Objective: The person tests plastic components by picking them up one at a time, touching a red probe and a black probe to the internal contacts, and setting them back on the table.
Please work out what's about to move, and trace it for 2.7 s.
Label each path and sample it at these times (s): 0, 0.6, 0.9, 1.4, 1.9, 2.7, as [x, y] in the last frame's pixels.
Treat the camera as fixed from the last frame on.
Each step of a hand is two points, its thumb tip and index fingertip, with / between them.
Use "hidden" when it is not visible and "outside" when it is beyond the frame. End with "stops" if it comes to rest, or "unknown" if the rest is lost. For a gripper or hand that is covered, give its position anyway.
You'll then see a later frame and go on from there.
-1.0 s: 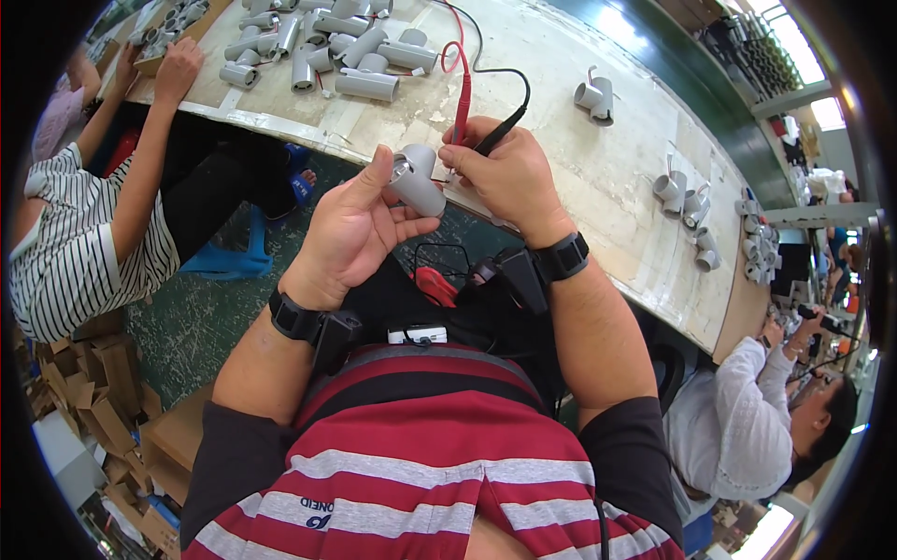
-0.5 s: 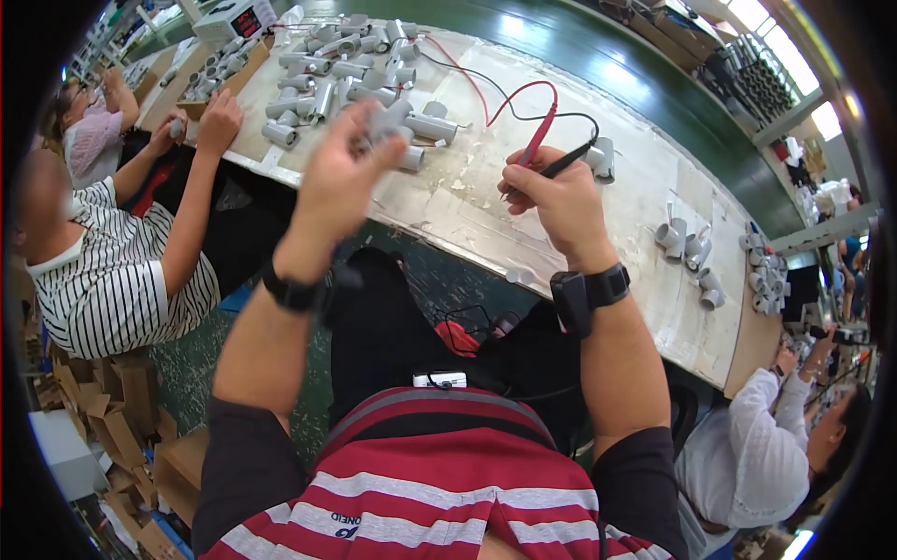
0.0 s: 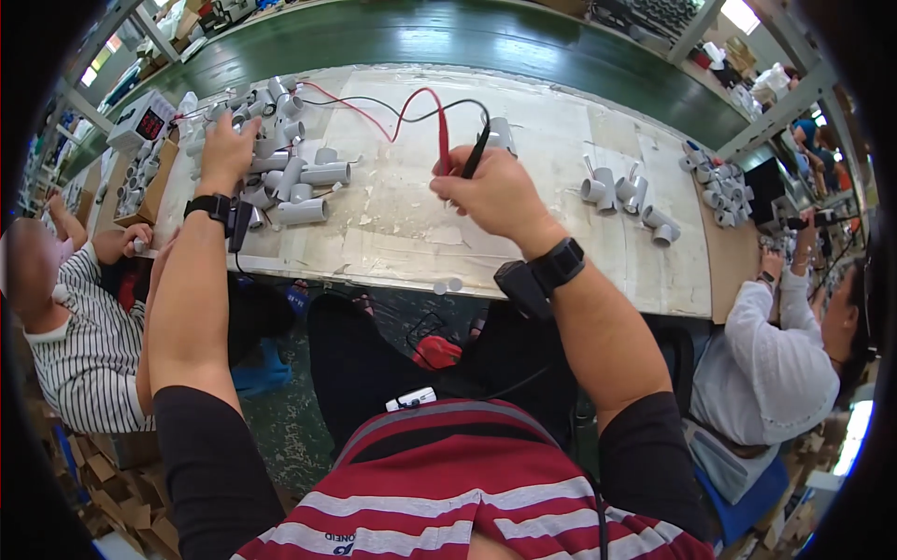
gray plastic cylindrical component: [500, 137] [464, 187] [444, 216] [395, 269] stops
red and black test probes: [458, 154] [498, 103] [494, 128] [436, 206] stops
left hand: [256, 125]/[233, 119] [527, 180]/[526, 160] [456, 236]/[453, 194] [396, 282]/[402, 250] stops
right hand: [435, 185]/[439, 183] [509, 118]/[507, 113] [480, 145]/[484, 140] [411, 218]/[411, 217] stops

